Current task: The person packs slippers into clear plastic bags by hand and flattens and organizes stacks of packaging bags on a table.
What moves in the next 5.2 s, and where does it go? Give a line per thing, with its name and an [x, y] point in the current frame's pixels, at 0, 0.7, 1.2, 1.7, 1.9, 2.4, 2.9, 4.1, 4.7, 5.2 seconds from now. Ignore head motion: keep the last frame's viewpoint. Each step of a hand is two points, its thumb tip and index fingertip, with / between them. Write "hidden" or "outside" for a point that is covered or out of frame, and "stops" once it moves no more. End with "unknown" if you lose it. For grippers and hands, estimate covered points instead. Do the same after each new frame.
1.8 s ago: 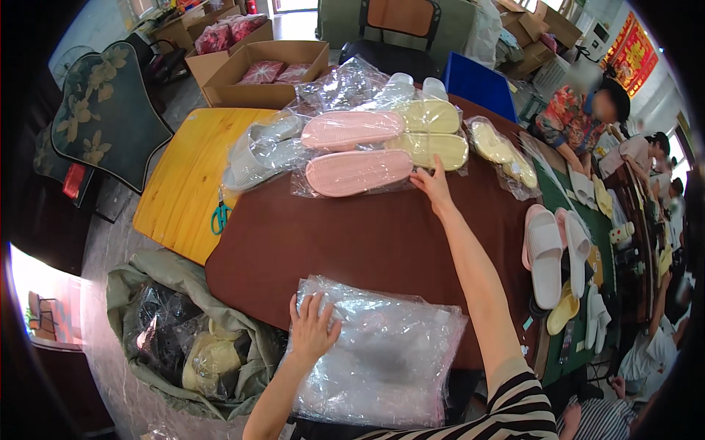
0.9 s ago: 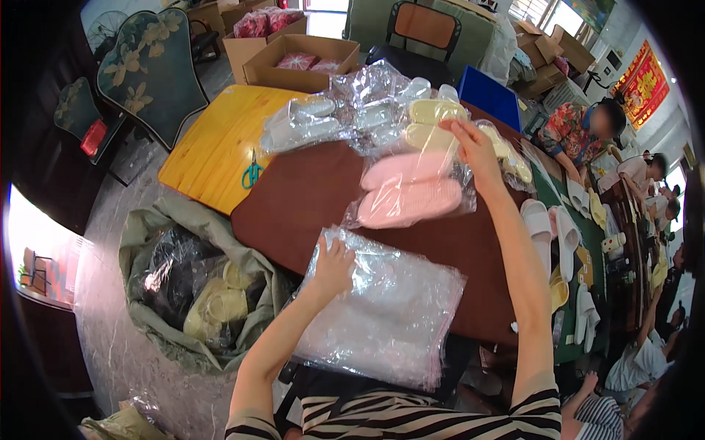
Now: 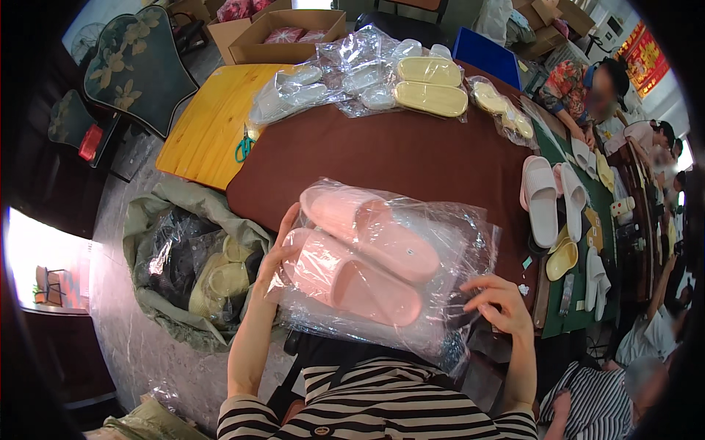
pair of pink slippers: [358, 255] [363, 262] [359, 260] [358, 263] [359, 260] [364, 262] [371, 261] [472, 287] [531, 237] [536, 223]
left hand: [296, 248]/[300, 205] [310, 264]/[311, 227] [303, 265]/[314, 230] [308, 269]/[318, 229] [309, 260]/[309, 230] [319, 250]/[317, 224] [319, 248]/[315, 224] [325, 255]/[323, 231] unknown
right hand: [483, 312]/[469, 311] [450, 284]/[444, 265] [421, 289]/[420, 257] [406, 294]/[411, 262] [405, 292]/[415, 258] [402, 295]/[410, 262] [406, 291]/[411, 267] [495, 313]/[500, 306] [528, 267]/[532, 271] [534, 251]/[537, 256]

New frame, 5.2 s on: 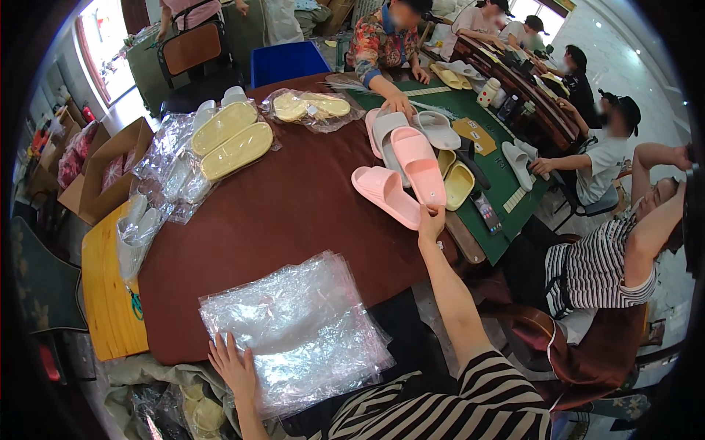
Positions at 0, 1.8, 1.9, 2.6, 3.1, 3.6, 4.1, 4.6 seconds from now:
left hand: [247, 352]/[228, 335] [249, 341]/[231, 324] [250, 342]/[232, 324] [245, 321]/[225, 307] [251, 320]/[230, 302] [232, 362]/[211, 357] [244, 371]/[238, 372] [244, 371]/[236, 369]
right hand: [422, 205]/[428, 207] [301, 347]/[278, 331] [304, 357]/[280, 343] [326, 398]/[297, 393] [312, 389]/[289, 384] [258, 301]/[244, 287] [255, 296]/[241, 289] [251, 299]/[235, 291]

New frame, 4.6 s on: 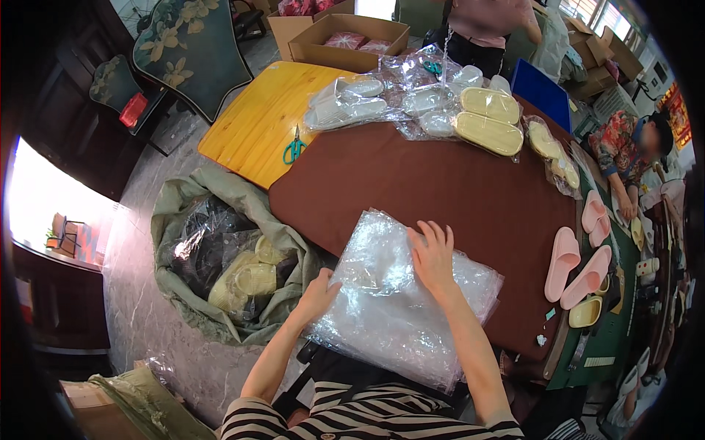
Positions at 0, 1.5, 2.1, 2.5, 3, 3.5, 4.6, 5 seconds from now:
pair of grey slippers: [346, 103] [353, 122] [342, 174] [349, 156] [401, 257] [406, 280] [398, 294] [397, 294]
clear plastic slipper bag: [350, 103] [359, 121] [360, 174] [371, 152] [415, 273] [415, 297] [411, 303] [412, 302]
left hand: [342, 284]/[333, 275] [354, 142]/[356, 130] [349, 199]/[357, 181] [345, 186]/[351, 167] [385, 322]/[407, 308] [387, 336]/[411, 322] [369, 310]/[364, 267] [366, 311]/[359, 266]
right hand: [418, 247]/[415, 230] [397, 262]/[396, 241] [404, 270]/[397, 254] [398, 286]/[401, 260] [504, 274]/[500, 266] [465, 310]/[459, 307] [445, 334]/[458, 288] [440, 338]/[450, 293]

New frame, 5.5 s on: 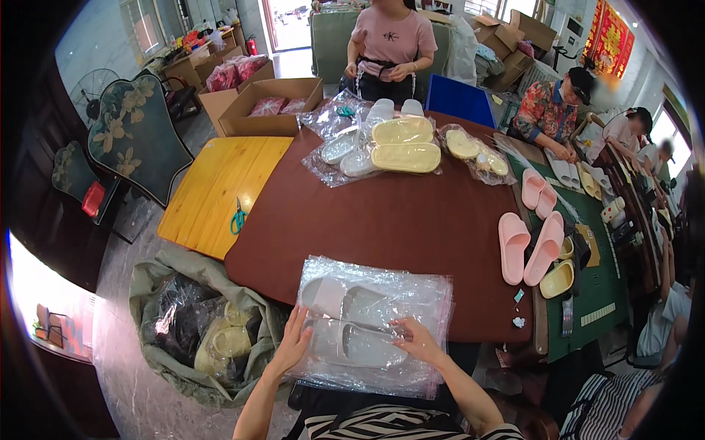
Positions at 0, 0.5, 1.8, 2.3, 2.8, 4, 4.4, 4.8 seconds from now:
pair of grey slippers: [352, 322] [352, 321] [369, 321] [452, 330] [460, 242] [522, 230] [505, 225] [505, 225]
left hand: [311, 333]/[306, 309] [293, 339]/[290, 328] [317, 313]/[313, 290] [328, 317]/[320, 293] [340, 319]/[336, 296] [326, 324]/[321, 302] [324, 323]/[320, 300] [258, 278]/[237, 261]
right hand: [392, 344]/[391, 324] [396, 336]/[395, 325] [410, 333]/[409, 323] [488, 337]/[488, 327] [520, 297]/[520, 287] [527, 255]/[538, 244] [379, 310]/[374, 291] [376, 326]/[369, 298]

